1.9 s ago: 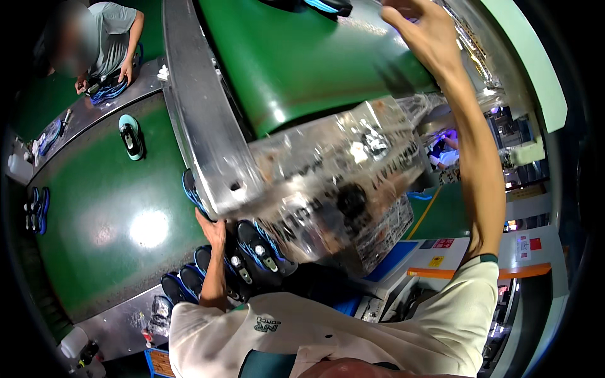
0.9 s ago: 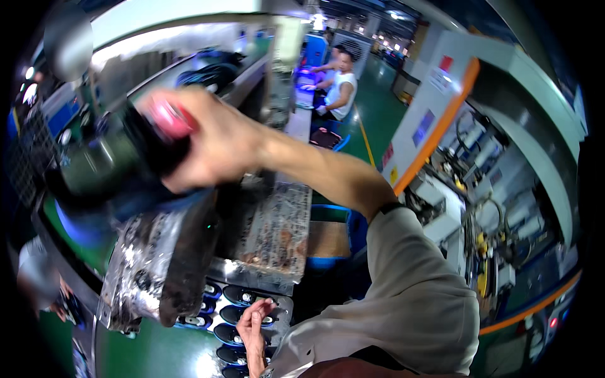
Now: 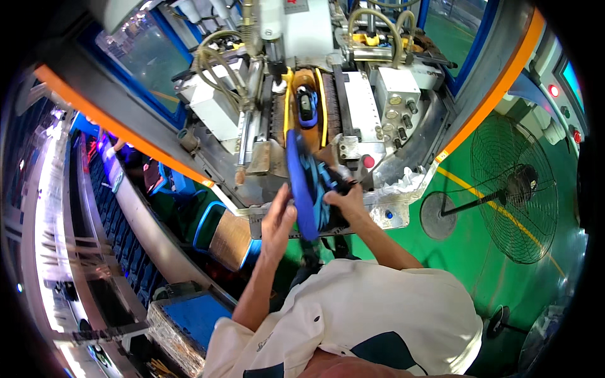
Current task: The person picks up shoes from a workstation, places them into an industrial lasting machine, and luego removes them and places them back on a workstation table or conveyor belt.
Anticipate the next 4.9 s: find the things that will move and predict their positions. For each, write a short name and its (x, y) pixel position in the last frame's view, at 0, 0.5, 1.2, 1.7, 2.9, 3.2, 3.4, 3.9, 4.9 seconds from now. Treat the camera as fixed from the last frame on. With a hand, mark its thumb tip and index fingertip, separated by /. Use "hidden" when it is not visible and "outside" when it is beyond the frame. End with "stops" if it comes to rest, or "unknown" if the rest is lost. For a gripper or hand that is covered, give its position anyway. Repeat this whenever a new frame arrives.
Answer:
black and blue sneaker: (306, 105) (306, 100) (210, 227) (253, 302) outside outside stops
black and blue sneaker: (312, 187) (399, 145) (310, 107) (299, 105) hidden hidden hidden hidden hidden
black and blue sneaker: hidden hidden hidden hidden outside outside outside outside (404, 162)
left hand: (293, 207)/(280, 185) (316, 113)/(297, 107) (216, 265)/(210, 255) (270, 313)/(268, 309) outside outside outside outside/(202, 366) (325, 120)/(309, 117)
right hand: (323, 198)/(329, 174) (398, 153)/(417, 139) (307, 102)/(315, 92) (279, 216)/(273, 213) outside outside unknown

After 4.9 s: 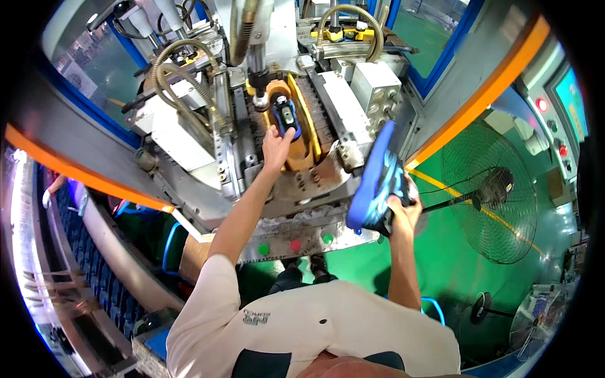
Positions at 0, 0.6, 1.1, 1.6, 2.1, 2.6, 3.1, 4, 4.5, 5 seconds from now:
black and blue sneaker: (285, 116) (254, 165) (196, 318) (253, 366) outside outside outside stops
black and blue sneaker: (380, 181) (300, 103) (258, 115) (266, 127) hidden hidden hidden hidden hidden hidden
black and blue sneaker: hidden hidden hidden hidden hidden hidden hidden hidden (288, 138) (272, 107)
black and blue sneaker: hidden hidden hidden hidden hidden hidden hidden outside (306, 246) (407, 190)
left hand: (290, 134)/(273, 131) (243, 186)/(242, 180) (215, 336)/(209, 332) (270, 368)/(267, 363) outside outside outside (175, 376)/(166, 358) (303, 272)/(292, 247) (281, 118)/(265, 116)
right hand: (385, 196)/(400, 176) (299, 96)/(316, 92) (258, 126)/(264, 112) (241, 233)/(232, 229) unknown

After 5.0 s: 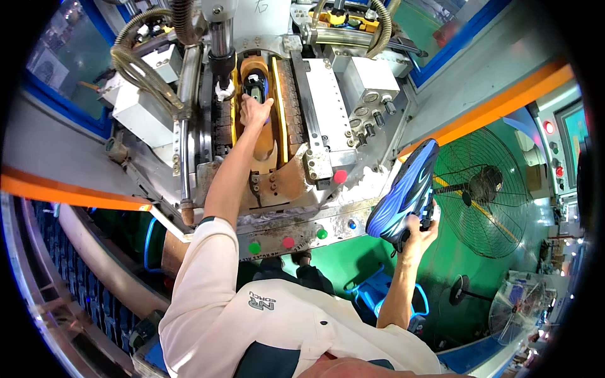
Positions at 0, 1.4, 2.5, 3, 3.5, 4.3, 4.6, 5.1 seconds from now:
black and blue sneaker: (255, 91) (241, 362) hidden hidden hidden hidden hidden hidden
black and blue sneaker: (406, 196) (247, 114) hidden hidden hidden hidden hidden hidden
black and blue sneaker: hidden hidden outside hidden outside (376, 179) (401, 171) (261, 93)
black and blue sneaker: hidden hidden hidden hidden hidden (286, 99) (263, 91) (217, 210)
left hand: (264, 102)/(245, 100) (261, 353)/(259, 347) (210, 369)/(206, 372) (226, 376)/(225, 377) outside/(196, 372) (287, 136)/(268, 127) (275, 101)/(254, 96) (208, 244)/(200, 231)
right hand: (410, 211)/(427, 197) (229, 232)/(222, 229) unknown

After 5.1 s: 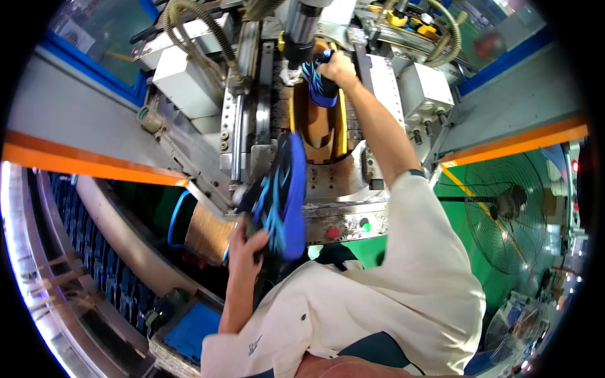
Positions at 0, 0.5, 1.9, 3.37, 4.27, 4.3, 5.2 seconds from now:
black and blue sneaker: (320, 79) (305, 98) hidden hidden hidden hidden hidden
black and blue sneaker: (279, 198) (248, 321) outside hidden hidden hidden hidden
black and blue sneaker: hidden hidden outside hidden (354, 262) (368, 249) (334, 83)
black and blue sneaker: hidden hidden hidden hidden (348, 121) (348, 121) (292, 147)
left hand: (261, 232)/(248, 216) (261, 328)/(260, 324) outside (244, 355)/(242, 363) (348, 270)/(335, 241) (356, 262)/(342, 232) (274, 174)/(265, 161)
right hand: (323, 68)/(338, 63) (288, 152)/(287, 143) outside unknown

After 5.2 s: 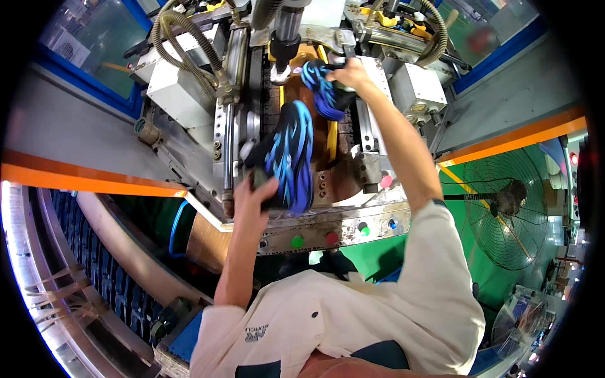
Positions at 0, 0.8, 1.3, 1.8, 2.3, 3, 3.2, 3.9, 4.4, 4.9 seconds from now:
black and blue sneaker: (326, 89) (301, 105) hidden hidden hidden hidden hidden hidden hidden hidden
black and blue sneaker: (285, 158) (270, 360) outside outside outside outside stops
black and blue sneaker: hidden hidden hidden hidden hidden hidden outside (401, 196) (439, 148) (308, 97)
black and blue sneaker: hidden hidden hidden hidden hidden hidden hidden (359, 120) (310, 92) (217, 271)
left hand: (271, 183)/(261, 171) (282, 343)/(277, 335) outside outside outside outside outside (330, 202)/(317, 177) (312, 99)/(296, 94) (229, 308)/(207, 293)
right hand: (329, 78)/(342, 70) (272, 228)/(265, 228) (166, 339)/(161, 340) outside unknown

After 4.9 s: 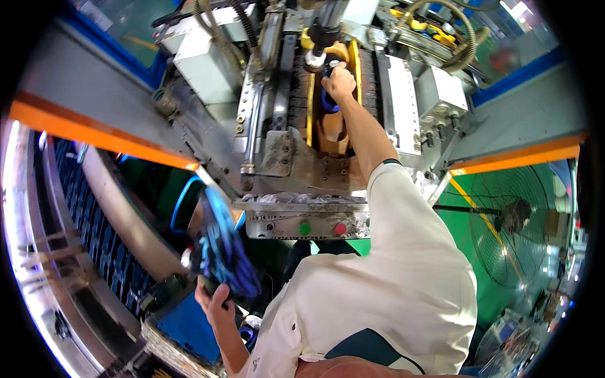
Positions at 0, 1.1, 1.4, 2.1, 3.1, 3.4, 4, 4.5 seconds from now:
black and blue sneaker: (221, 246) outside outside outside hidden hidden hidden hidden
black and blue sneaker: hidden hidden hidden hidden outside outside outside (254, 322)
left hand: (227, 287)/(206, 269) outside outside (257, 374)/outside (269, 364)/(273, 361) (264, 366)/(268, 363) outside (252, 327)/(244, 302)
right hand: (327, 77)/(343, 67) (164, 312)/(159, 311) (150, 355)/(147, 356) (111, 374)/(107, 373) outside/(101, 366) outside outside (299, 329)/(273, 294)

